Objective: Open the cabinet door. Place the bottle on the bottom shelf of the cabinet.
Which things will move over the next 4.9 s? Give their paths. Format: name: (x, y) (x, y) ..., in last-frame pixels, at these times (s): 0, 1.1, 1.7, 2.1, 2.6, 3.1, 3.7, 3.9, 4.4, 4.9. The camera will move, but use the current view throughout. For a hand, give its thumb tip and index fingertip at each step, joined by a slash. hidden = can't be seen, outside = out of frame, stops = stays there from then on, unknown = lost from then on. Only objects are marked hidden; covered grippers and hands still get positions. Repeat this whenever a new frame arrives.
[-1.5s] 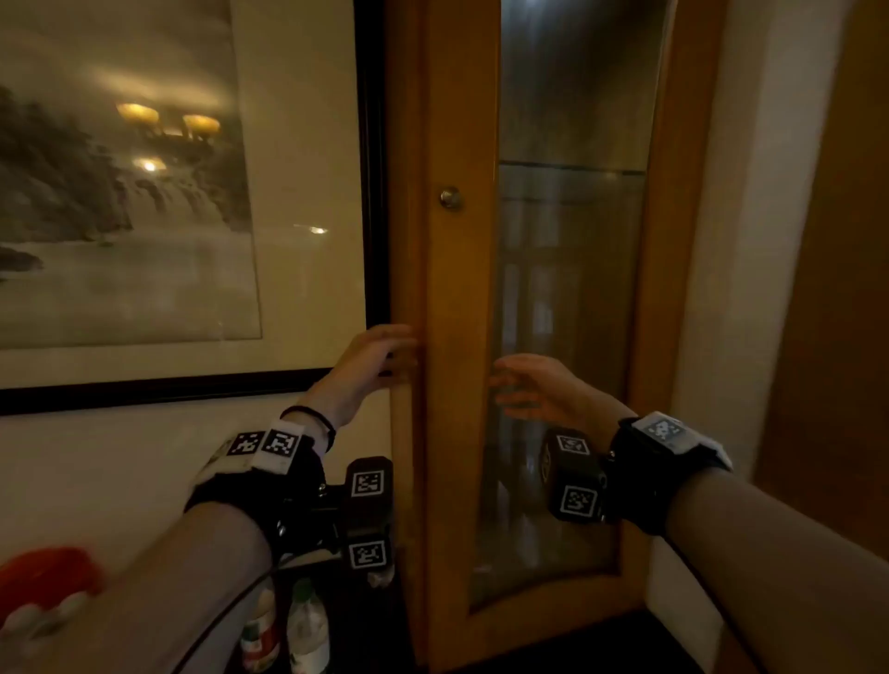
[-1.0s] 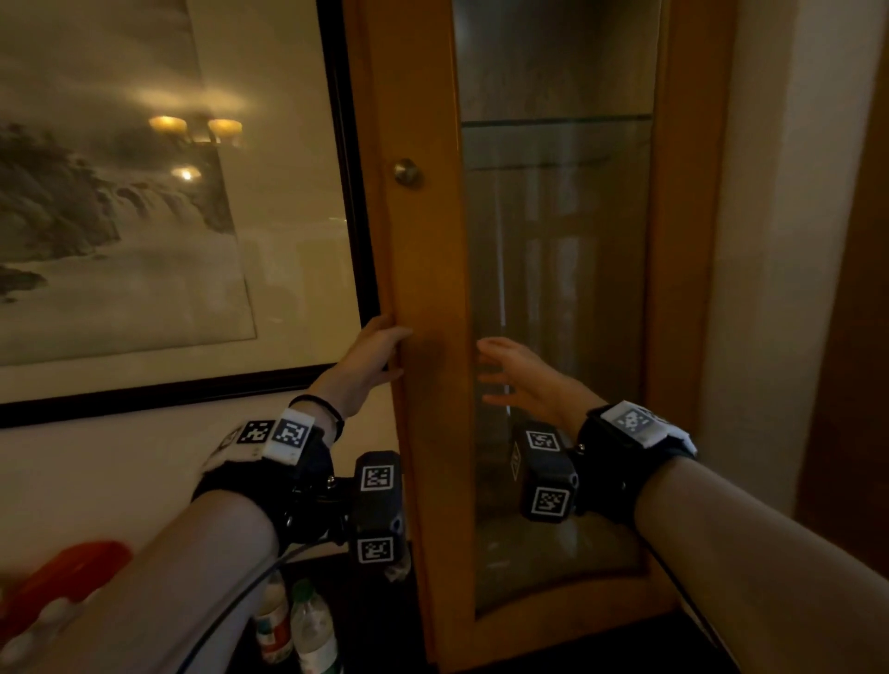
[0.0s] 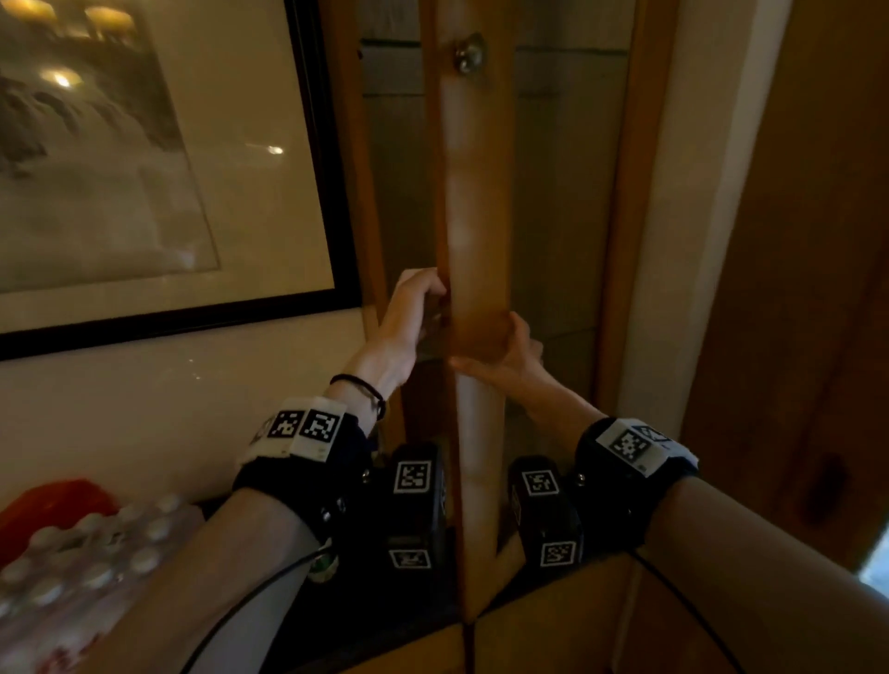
wood-framed glass cabinet door: (521, 292) (617, 305) (746, 297) (753, 286) (749, 299) (649, 431) stops
green-capped water bottle: (322, 563) (322, 563) (322, 563) (322, 563) (322, 563) (322, 563) (322, 563) (322, 563) (322, 563) (308, 528)
left hand: (447, 286)/(448, 287) (664, 291)/(621, 289) outside outside outside (783, 416)/(809, 414) (361, 504)/(375, 505) (300, 502)/(314, 499) (260, 463)/(262, 456) (264, 475)/(261, 475)
right hand: (450, 360)/(513, 311) (585, 387)/(633, 335) (885, 409)/(870, 385) outside outside (813, 515)/(785, 509) (403, 532)/(395, 557) (355, 532)/(350, 546) (293, 482)/(298, 472) (289, 504)/(292, 498)

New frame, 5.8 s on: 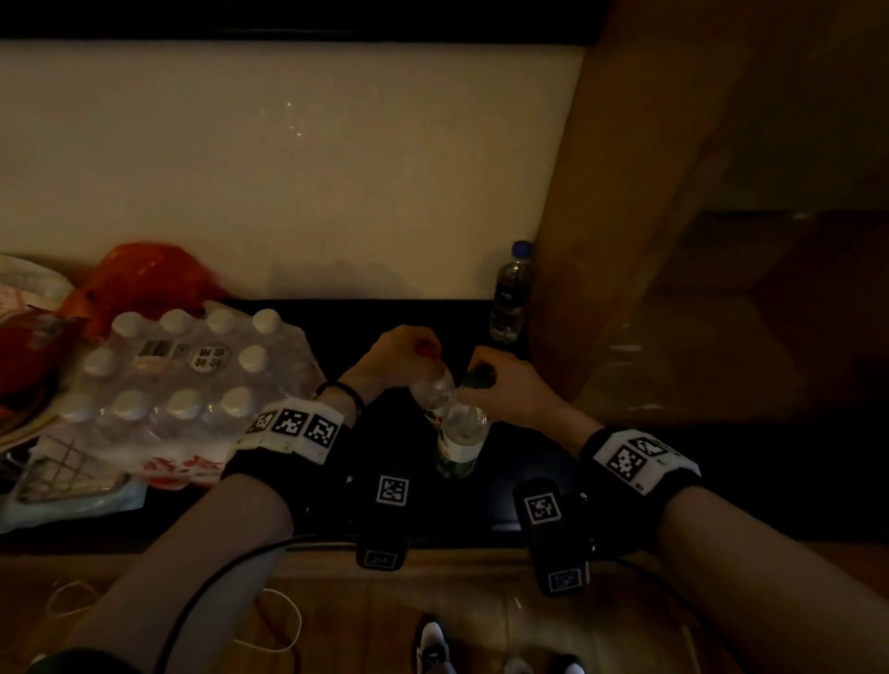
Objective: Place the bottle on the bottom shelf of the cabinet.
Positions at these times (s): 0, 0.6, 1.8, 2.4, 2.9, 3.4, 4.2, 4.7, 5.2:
red-capped water bottle: (432, 385) (621, 446) hidden (617, 304) (614, 280) stops
green-capped water bottle: (463, 428) (686, 475) (675, 352) (692, 360) (648, 351) stops
left hand: (443, 370)/(443, 360) (661, 427)/(679, 424) (649, 267)/(641, 249) (658, 249)/(643, 229) (647, 287)/(644, 283) (668, 352)/(679, 354) (386, 370)/(398, 372) (400, 291)/(410, 292) (390, 294)/(397, 290)
right hand: (456, 393)/(476, 386) (703, 437)/(701, 417) (684, 334)/(698, 318) (701, 332)/(714, 316) (673, 329)/(663, 305) (671, 403)/(665, 407) (461, 366)/(471, 348) (493, 261)/(526, 218) (485, 248)/(497, 249)

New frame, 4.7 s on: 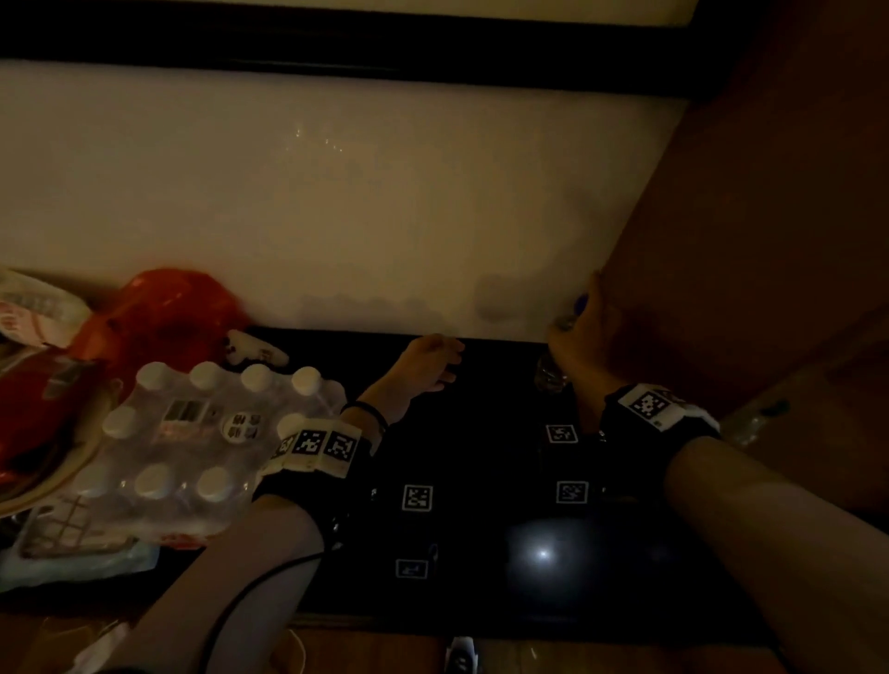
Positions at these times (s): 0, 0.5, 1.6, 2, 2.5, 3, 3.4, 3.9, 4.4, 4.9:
blue-capped water bottle: (561, 347) (552, 345) (492, 563) (647, 599) (863, 553) (877, 446) (848, 413) (828, 388) stops
left hand: (452, 349)/(465, 353) (437, 347)/(446, 344) (530, 624)/(521, 546) outside/(699, 593) outside (773, 491)/(774, 480) (734, 490)/(719, 479) (720, 502)/(730, 503) (738, 522)/(726, 508) (733, 670)/outside
right hand: (558, 323)/(597, 276) (544, 301)/(556, 301) (528, 474)/(510, 506) (672, 604)/(650, 596) (834, 594)/(830, 544) (858, 470)/(853, 459) (831, 425)/(835, 408) (803, 408)/(816, 389) (813, 527)/(805, 516) outside

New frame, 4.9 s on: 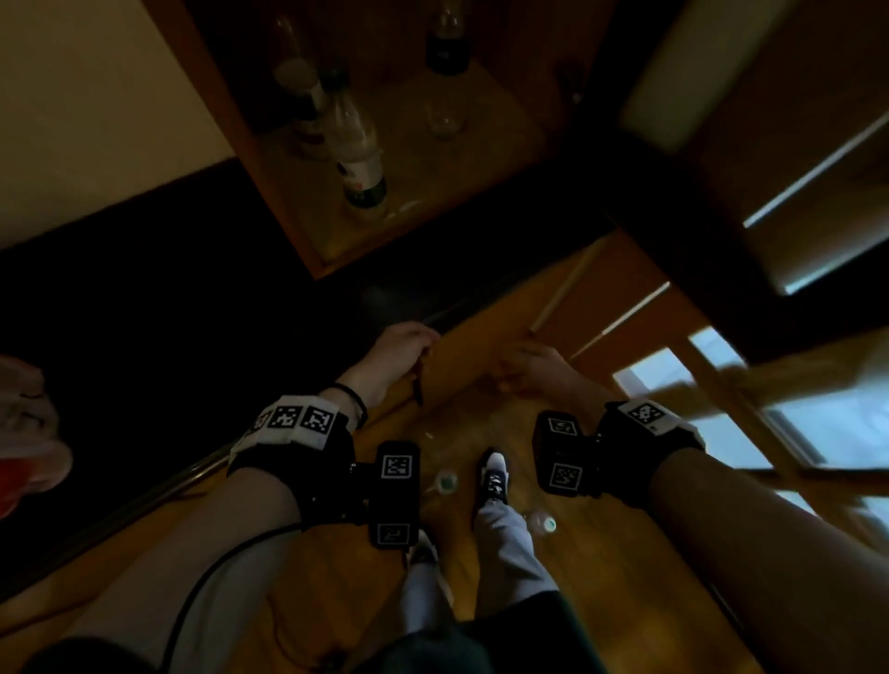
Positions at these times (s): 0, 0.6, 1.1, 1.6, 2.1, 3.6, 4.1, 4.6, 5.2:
green-capped water bottle: (446, 482) (446, 482) (446, 482) (446, 482) (446, 482) (469, 446) (471, 346) (427, 198) (436, 93)
small bottle with white-and-green cap: (542, 524) (542, 524) (542, 524) (542, 524) (532, 519) (584, 506) (608, 400) (553, 221) (560, 26)
left hand: (428, 331)/(444, 340) (462, 489)/(472, 491) (455, 515)/(457, 508) (459, 493)/(452, 474) (453, 488)/(449, 476) (498, 445)/(491, 442) (512, 304)/(492, 307) (464, 148)/(434, 127) (453, 40)/(435, 28)
right hand: (504, 356)/(496, 357) (565, 489)/(536, 499) (544, 550)/(537, 554) (533, 531)/(555, 523) (535, 519)/(546, 522) (562, 464)/(571, 436) (569, 335)/(582, 306) (529, 173)/(550, 159) (524, 35)/(532, 28)

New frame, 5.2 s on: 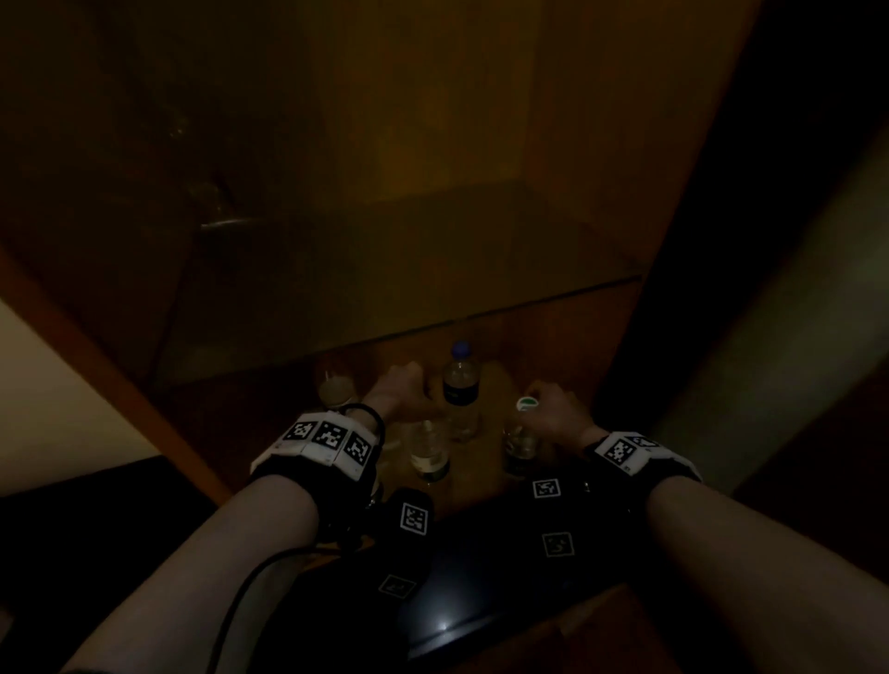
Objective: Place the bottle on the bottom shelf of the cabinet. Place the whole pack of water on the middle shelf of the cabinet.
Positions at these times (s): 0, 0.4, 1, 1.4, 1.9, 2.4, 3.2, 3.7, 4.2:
green-capped water bottle: (428, 442) (421, 420) (421, 412) (418, 417) stops
small bottle with white-and-green cap: (521, 439) (522, 416) stops
left hand: (442, 415)/(428, 405) (433, 387)/(432, 380) (427, 382)/(420, 379) (419, 385)/(415, 357) (367, 462)/(381, 454) outside outside unknown
right hand: (507, 414)/(521, 400) (511, 384)/(523, 380) (516, 394)/(522, 379) (514, 397)/(524, 362) (423, 517)/(426, 519) outside outside outside outside

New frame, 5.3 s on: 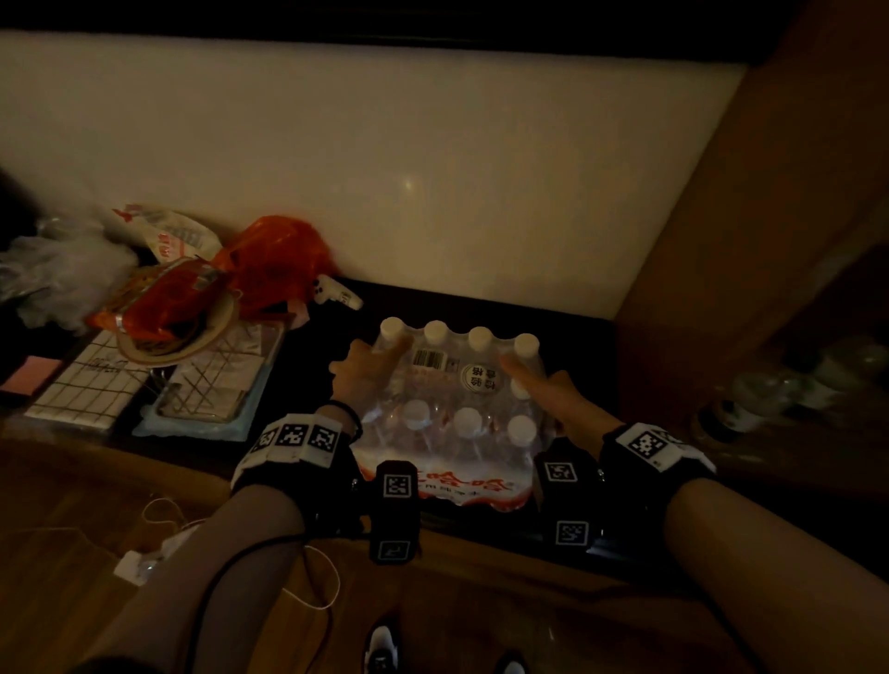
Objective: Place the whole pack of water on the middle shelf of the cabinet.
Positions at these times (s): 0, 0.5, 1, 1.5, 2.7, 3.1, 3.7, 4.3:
shrink-wrapped pack of water bottles: (451, 414) (494, 426) (501, 429) (498, 454) outside hidden hidden outside
left hand: (407, 338)/(370, 356) (450, 359)/(393, 377) (449, 360)/(426, 401) (453, 389)/(425, 422) outside unknown
right hand: (499, 353)/(538, 376) (550, 366)/(578, 392) (547, 361)/(575, 405) (560, 407)/(607, 445) unknown

